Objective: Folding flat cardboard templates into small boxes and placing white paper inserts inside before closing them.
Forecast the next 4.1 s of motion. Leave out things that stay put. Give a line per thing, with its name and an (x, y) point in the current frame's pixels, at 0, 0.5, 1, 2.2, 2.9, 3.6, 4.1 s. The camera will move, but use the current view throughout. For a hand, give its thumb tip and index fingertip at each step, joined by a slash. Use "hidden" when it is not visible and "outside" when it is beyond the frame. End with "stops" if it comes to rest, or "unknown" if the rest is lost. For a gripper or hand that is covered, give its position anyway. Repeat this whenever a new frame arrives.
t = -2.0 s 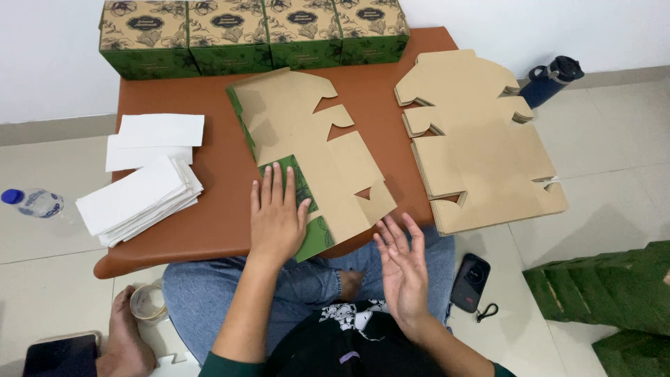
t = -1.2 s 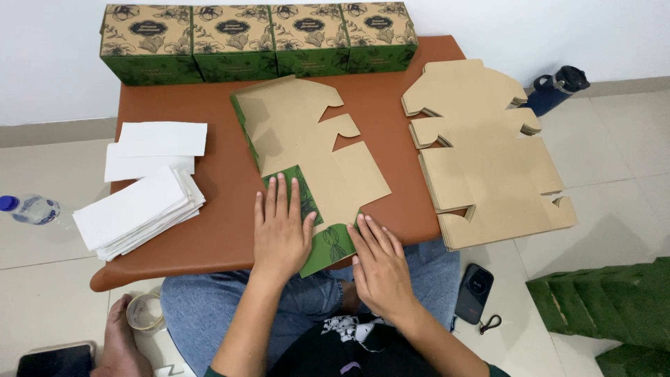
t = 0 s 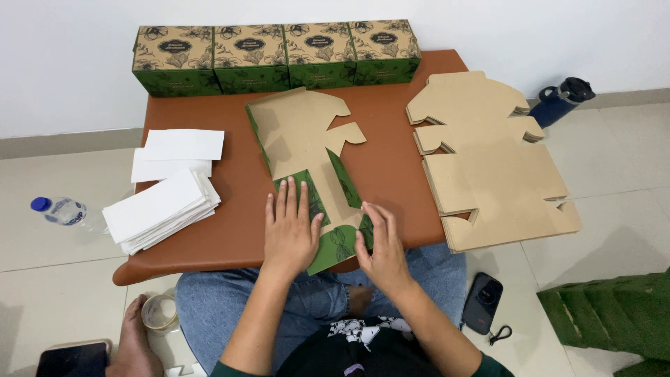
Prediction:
left hand: (322, 215)/(304, 185) (336, 219)/(326, 189) (340, 222)/(326, 190) (340, 224)/(327, 193) (339, 239)/(326, 203) (340, 240)/(327, 204) (351, 223)/(327, 188)
right hand: (360, 232)/(364, 203) (348, 218)/(337, 193) (332, 187)/(334, 156) (317, 157)/(320, 134) (318, 162)/(312, 141) (289, 126)/(296, 110) (361, 153)/(357, 126)

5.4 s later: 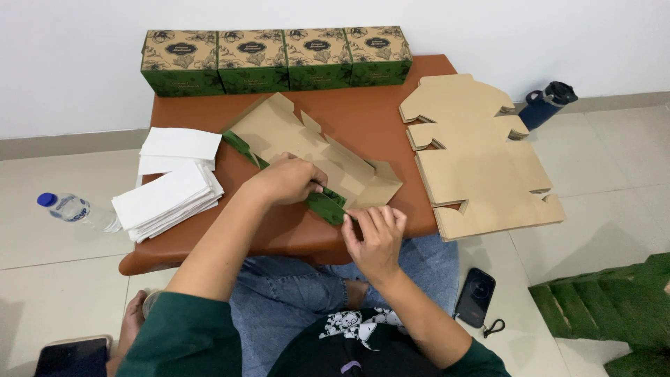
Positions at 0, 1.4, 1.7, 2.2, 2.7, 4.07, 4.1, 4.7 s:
green and brown floral cardboard box: (312, 159) (307, 165) (329, 170) (316, 173) (317, 173) (318, 169) (318, 169) (318, 163)
left hand: (321, 188)/(320, 191) (321, 213)/(329, 219) (298, 214)/(308, 225) (317, 261)/(312, 241) (303, 245)/(295, 244) (309, 224)/(310, 218) stops
right hand: (345, 213)/(347, 211) (407, 194)/(390, 176) (410, 220)/(398, 221) (322, 240)/(309, 203) (335, 212)/(334, 210) (381, 183)/(368, 188) (381, 184)/(367, 189) (343, 196)/(336, 199)

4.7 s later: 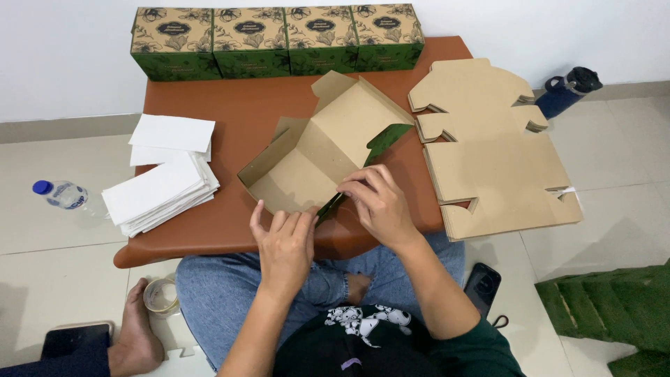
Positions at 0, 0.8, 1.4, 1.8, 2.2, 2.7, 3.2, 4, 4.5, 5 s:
green and brown floral cardboard box: (322, 152) (323, 149) (319, 157) (325, 158) (327, 160) (323, 159) (323, 159) (324, 157) (325, 142) (333, 134)
left hand: (313, 214)/(315, 210) (317, 215)/(319, 210) (322, 234)/(325, 218) (312, 227)/(325, 218) (271, 210)/(297, 203) (294, 199)/(296, 200) (314, 207)/(312, 210) (342, 247)/(340, 226) (294, 209)/(299, 201) (211, 215)/(197, 192)
right hand: (347, 188)/(340, 190) (341, 196)/(333, 203) (379, 177)/(363, 181) (330, 253)/(333, 221) (343, 223)/(341, 225) (342, 222)/(341, 222) (338, 227)/(336, 226) (407, 202)/(387, 191) (369, 201)/(362, 191) (271, 218)/(259, 213)

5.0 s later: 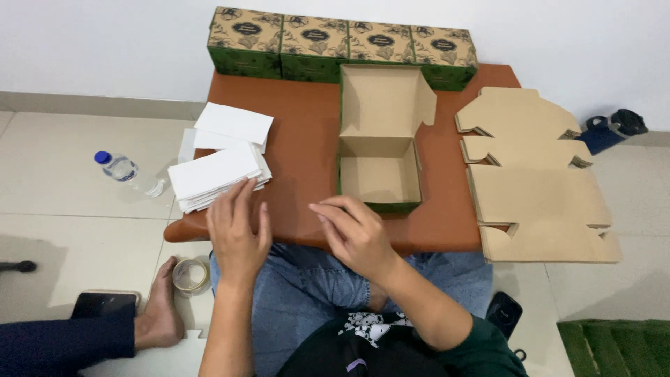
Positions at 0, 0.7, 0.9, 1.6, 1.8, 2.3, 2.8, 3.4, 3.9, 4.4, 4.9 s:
white paper insert: (214, 172) (216, 168) (218, 167) (223, 165) (223, 164) (224, 164) (228, 162) (282, 215) (392, 169) (375, 178) (381, 183)
left hand: (263, 204)/(254, 180) (239, 198)/(229, 177) (241, 198)/(230, 176) (244, 197)/(228, 176) (245, 196)/(228, 175) (204, 191)/(202, 179) (229, 200)/(217, 175) (238, 210)/(238, 202) (347, 173)/(353, 151) (349, 165)/(357, 169) (365, 160)/(368, 163)
right hand: (321, 214)/(311, 207) (257, 172)/(260, 169) (258, 170)/(260, 169) (245, 178)/(245, 180) (243, 177)/(243, 180) (260, 157)/(261, 157) (262, 148)/(263, 148) (310, 225)/(336, 163) (419, 178)/(431, 157) (397, 168)/(394, 173) (391, 169)/(391, 165)

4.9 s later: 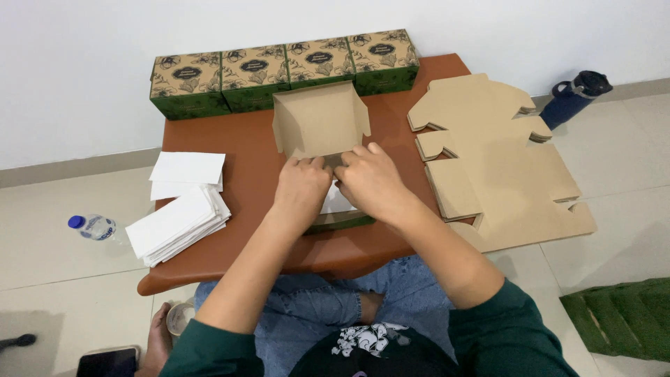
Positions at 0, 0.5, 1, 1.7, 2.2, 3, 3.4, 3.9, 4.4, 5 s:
green and brown floral cardboard box: (326, 152) (327, 160) (328, 179) (333, 190) stops
left hand: (318, 176)/(322, 178) (282, 130)/(278, 119) (294, 202)/(272, 164) (290, 208)/(271, 168) (298, 216)/(293, 202) (291, 202)/(285, 187) (298, 220)/(294, 206) (298, 218)/(297, 207) (296, 219)/(298, 215) (288, 225)/(299, 221)
right hand: (344, 181)/(343, 177) (365, 113)/(364, 108) (370, 184)/(374, 156) (370, 185)/(371, 155) (377, 203)/(373, 188) (374, 196)/(364, 165) (375, 219)/(375, 191) (380, 212)/(372, 204) (378, 217)/(372, 211) (384, 221)/(374, 216)

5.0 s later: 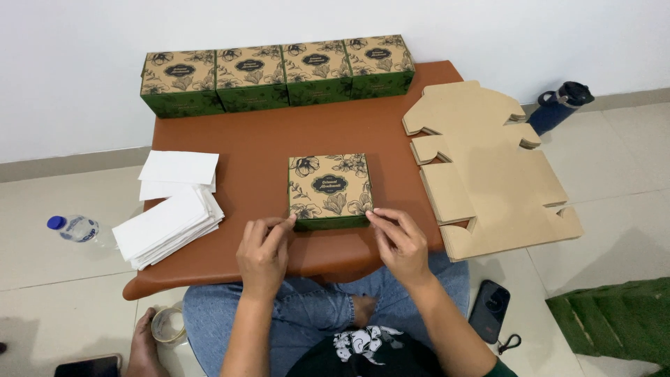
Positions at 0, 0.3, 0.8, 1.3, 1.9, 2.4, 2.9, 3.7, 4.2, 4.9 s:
green and brown floral cardboard box: (330, 191) (329, 189) (393, 145) (466, 44) (452, 47) (446, 56) (443, 53) (444, 66) stops
left hand: (283, 224)/(294, 220) (293, 228)/(288, 213) (345, 194)/(333, 157) (421, 87)/(421, 55) (412, 89)/(411, 61) (412, 90)/(409, 75) (409, 86)/(412, 69) (450, 239)/(454, 209) (455, 255)/(457, 204) (455, 258)/(462, 199)
right hand: (378, 221)/(369, 215) (369, 225)/(365, 214) (409, 199)/(411, 163) (478, 83)/(485, 59) (465, 85)/(467, 65) (462, 79)/(455, 60) (458, 80)/(461, 53) (463, 269)/(464, 233) (469, 262)/(470, 230) (508, 243)/(500, 225)

